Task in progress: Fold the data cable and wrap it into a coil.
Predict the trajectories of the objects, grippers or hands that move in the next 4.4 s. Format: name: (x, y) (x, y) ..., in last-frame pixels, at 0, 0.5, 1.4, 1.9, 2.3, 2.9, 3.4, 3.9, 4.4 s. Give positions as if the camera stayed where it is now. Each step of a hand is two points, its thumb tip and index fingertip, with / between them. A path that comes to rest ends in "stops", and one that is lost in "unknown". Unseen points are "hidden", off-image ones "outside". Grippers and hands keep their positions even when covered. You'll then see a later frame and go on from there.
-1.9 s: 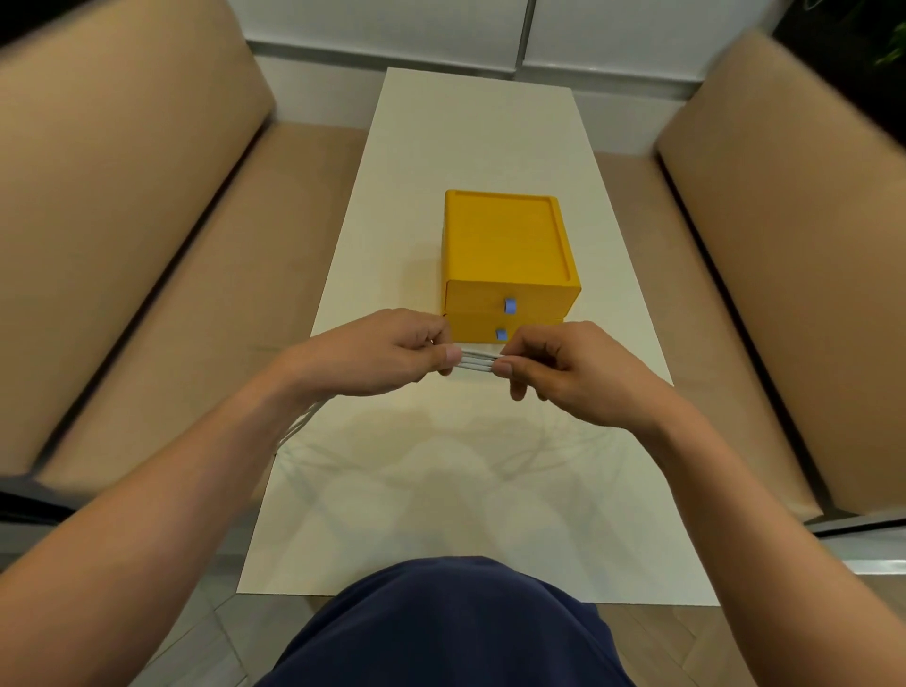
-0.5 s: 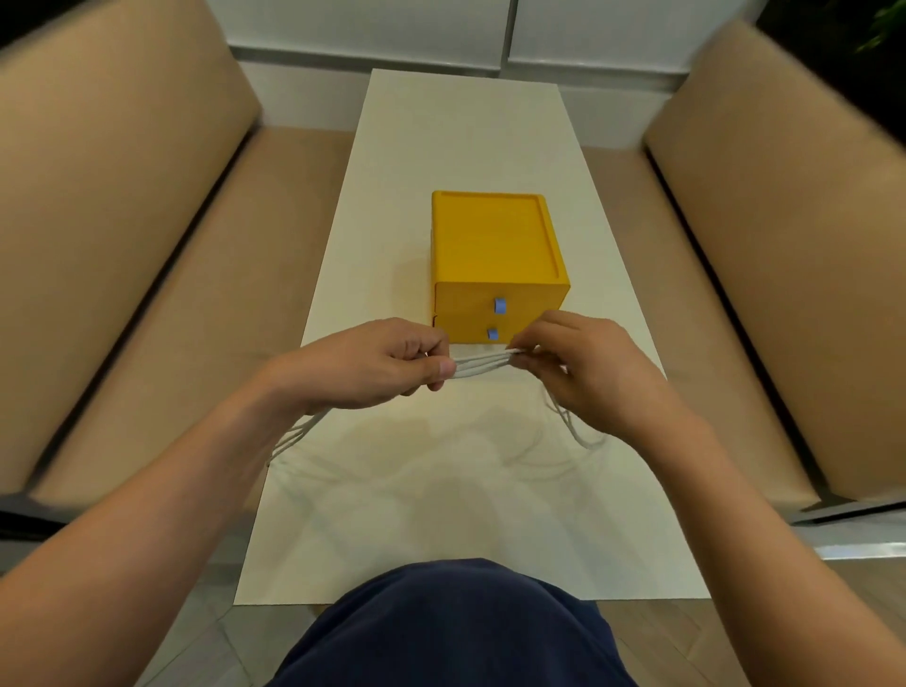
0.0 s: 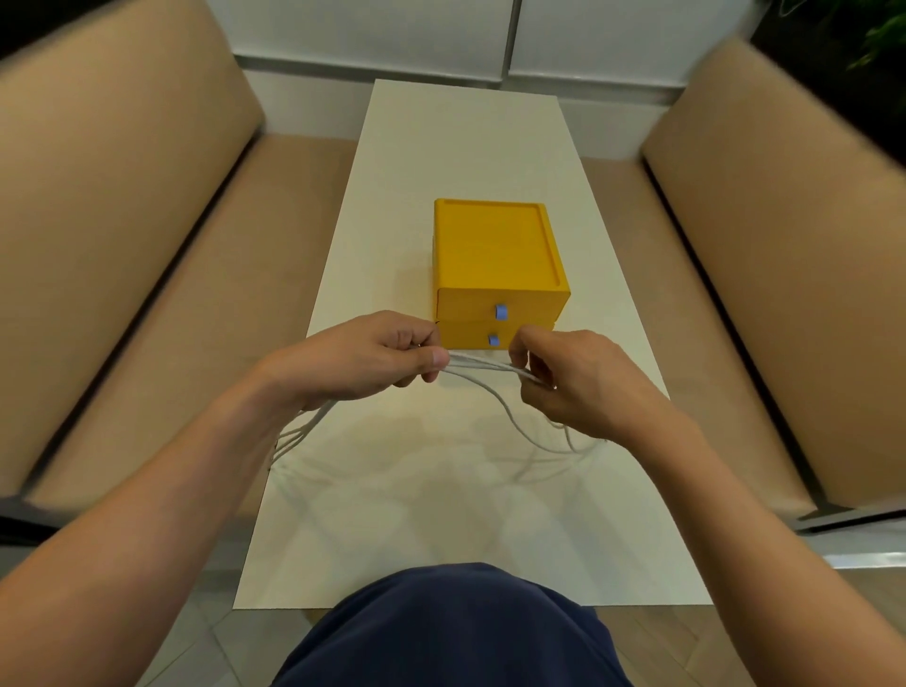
white data cable bundle: (470, 363) (462, 346) (467, 351) (464, 364) (463, 361) (462, 361) (462, 365) (460, 362) (460, 379)
left hand: (446, 352)/(427, 381) (436, 345)/(416, 375) (436, 350)/(417, 378) (436, 368)/(414, 396) (432, 368)/(410, 396) (424, 372)/(402, 400) (429, 370)/(407, 397) (433, 371)/(409, 397) (435, 367)/(415, 394)
right hand: (523, 378)/(519, 362) (584, 355)/(545, 329) (565, 364)/(555, 360) (560, 336)/(555, 319) (593, 310)/(590, 296) (592, 311)/(596, 293) (606, 306)/(600, 294) (615, 280)/(642, 261) (543, 346)/(513, 334)

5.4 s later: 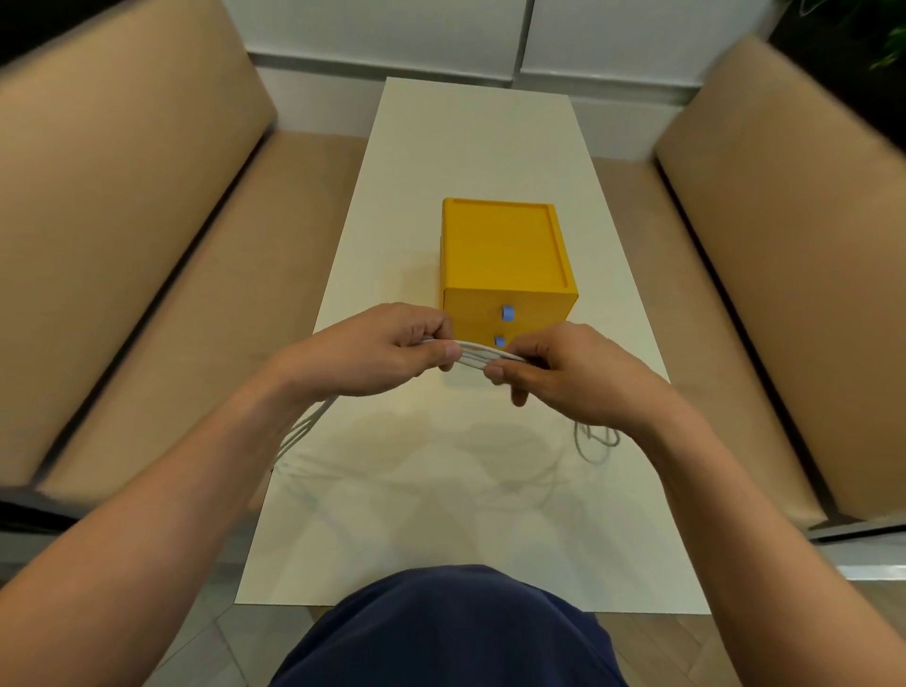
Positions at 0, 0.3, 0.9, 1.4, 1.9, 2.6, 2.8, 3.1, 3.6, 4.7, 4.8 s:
white data cable bundle: (476, 354) (494, 355) (495, 366) (476, 369) (473, 357) (477, 375) (471, 379) (536, 357) (566, 347) (546, 354) (545, 345)
left hand: (458, 347)/(445, 371) (474, 341)/(454, 381) (473, 366)/(446, 397) (448, 358)/(414, 386) (441, 347)/(411, 379) (452, 380)/(424, 417) (510, 342)/(504, 372) (549, 340)/(535, 378) (543, 344)/(525, 376) (520, 338)/(501, 361) (517, 333)/(498, 356)
right hand: (488, 364)/(501, 389) (515, 306)/(544, 370) (547, 317)/(570, 363) (521, 385)/(516, 402) (529, 374)/(547, 386) (538, 351)/(544, 374) (548, 352)/(552, 375) (562, 342)/(561, 358) (600, 347)/(586, 355) (581, 358)/(567, 367) (579, 350)/(577, 371)

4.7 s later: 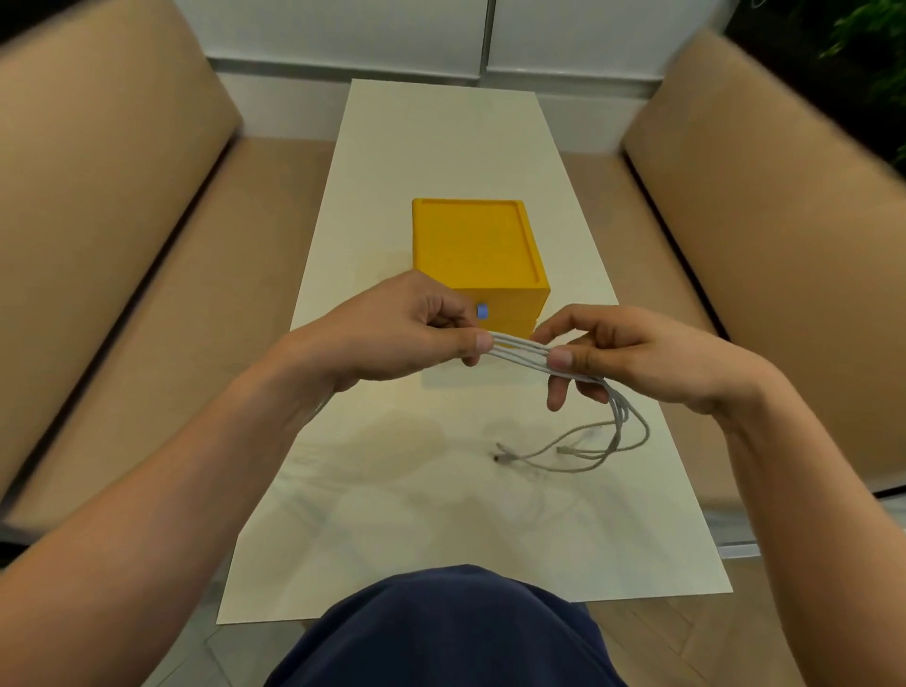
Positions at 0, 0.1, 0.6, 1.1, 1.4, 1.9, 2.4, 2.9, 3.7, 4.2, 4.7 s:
white data cable bundle: (515, 350) (513, 341) (526, 332) (496, 352) (467, 348) (488, 359) (489, 358) (514, 330) (497, 355) (561, 347) (556, 359)
left hand: (489, 335)/(470, 360) (485, 331)/(467, 355) (492, 328)/(474, 359) (472, 361)/(458, 391) (436, 338)/(419, 371) (487, 356)/(476, 384) (474, 351)/(458, 379) (472, 326)/(465, 357) (460, 358)/(442, 389) (559, 351)/(550, 375) (536, 353)/(531, 380)
right hand: (550, 352)/(537, 361) (547, 345)/(547, 365) (569, 259)/(609, 338) (536, 280)/(556, 340) (508, 334)/(526, 380) (495, 356)/(500, 377) (512, 363)/(504, 364) (545, 267)/(566, 341) (551, 337)/(571, 362) (575, 344)/(583, 362) (576, 369)/(570, 372)

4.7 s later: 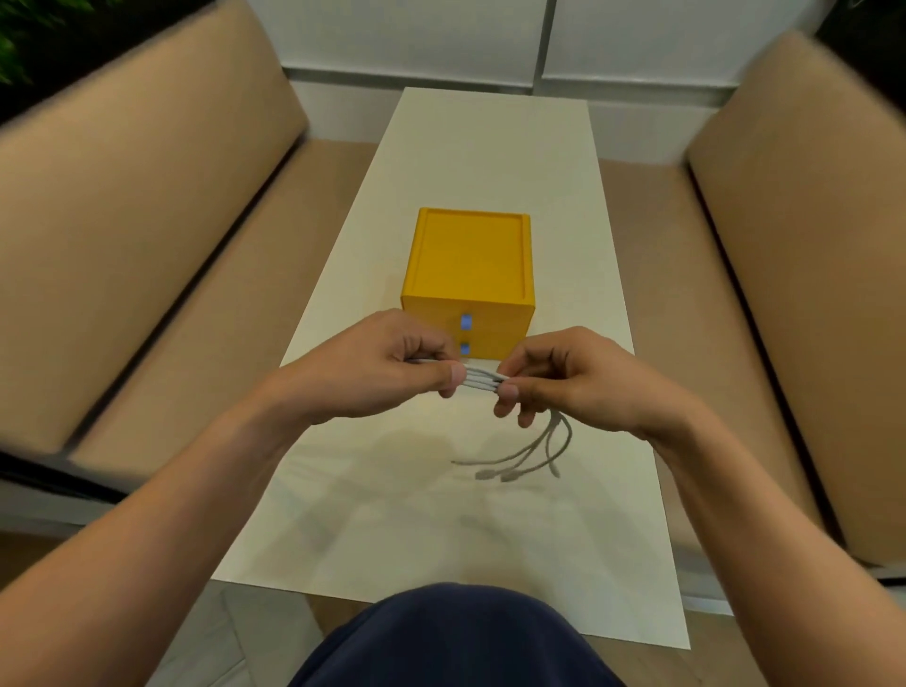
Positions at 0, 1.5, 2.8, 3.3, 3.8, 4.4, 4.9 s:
white data cable bundle: (481, 378) (482, 360) (452, 392) (500, 381) (508, 359) (501, 361) (495, 360)
left hand: (459, 370)/(445, 395) (451, 356)/(437, 386) (435, 388)/(413, 416) (484, 377)/(468, 404) (487, 347)/(476, 376) (481, 358)/(470, 384) (469, 362)/(460, 390)
right hand: (503, 391)/(501, 393) (538, 286)/(568, 349) (488, 389)/(505, 407) (523, 396)/(508, 389) (522, 373)/(543, 365) (524, 348)/(530, 366) (524, 344)/(531, 358)

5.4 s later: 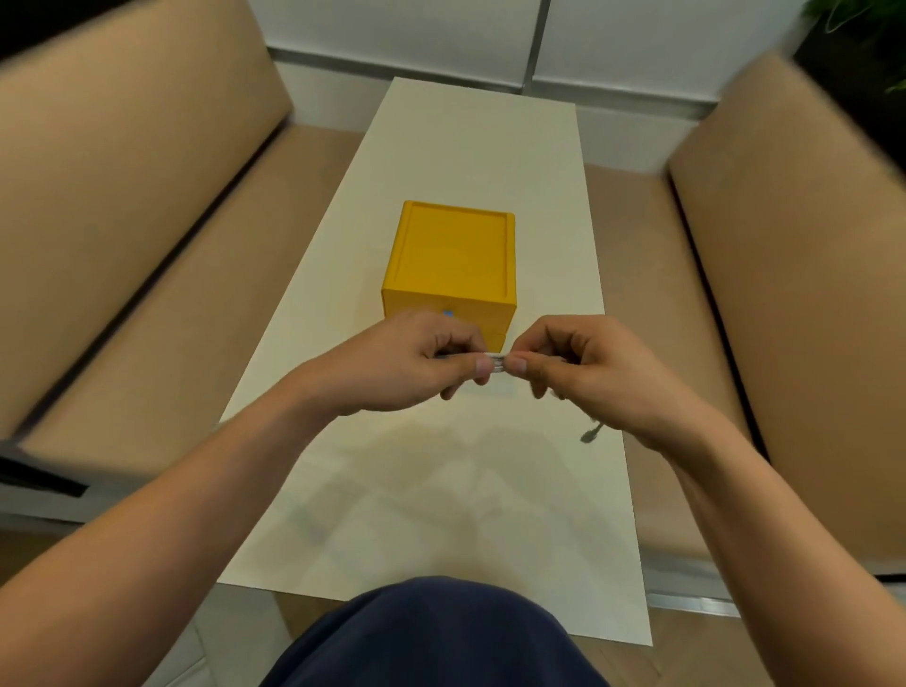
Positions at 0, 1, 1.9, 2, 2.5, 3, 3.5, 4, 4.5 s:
white data cable bundle: (498, 363) (506, 380) (526, 351) (520, 342) (506, 376) (541, 372) (550, 364) (585, 358) (585, 354)
left hand: (490, 359)/(483, 384) (494, 368)/(479, 392) (505, 347)/(478, 378) (499, 343)/(474, 371) (488, 374)/(461, 405) (538, 374)/(527, 404) (533, 356)/(507, 383) (584, 354)/(555, 387) (562, 347)/(538, 382)
right hand: (508, 360)/(513, 367) (516, 405)/(515, 388) (551, 279)/(581, 356) (567, 276)/(579, 344) (556, 319)/(579, 377) (560, 314)/(588, 383) (575, 371)/(584, 390) (595, 351)/(614, 381) (632, 384)/(617, 368)

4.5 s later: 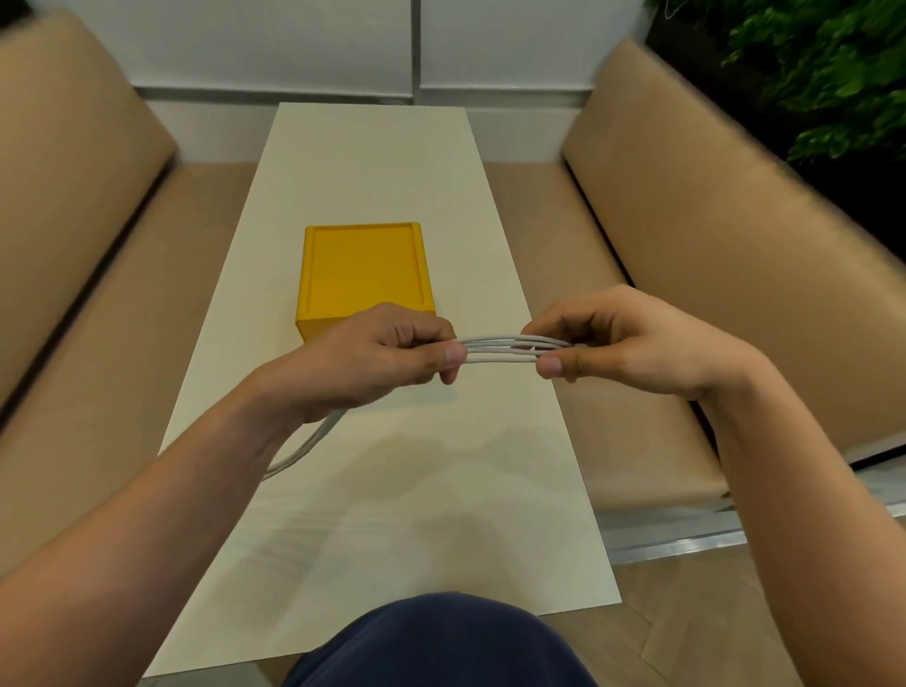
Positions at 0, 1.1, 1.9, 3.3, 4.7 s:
white data cable bundle: (488, 348) (478, 340) (492, 353) (508, 368) (509, 343)
left hand: (464, 346)/(449, 384) (456, 357)/(446, 391) (479, 360)/(467, 397) (490, 369)/(474, 406) (494, 353)/(469, 396)
right hand: (536, 367)/(521, 355) (542, 323)/(526, 321) (492, 274)/(557, 332) (535, 292)/(546, 343) (538, 264)/(565, 319)

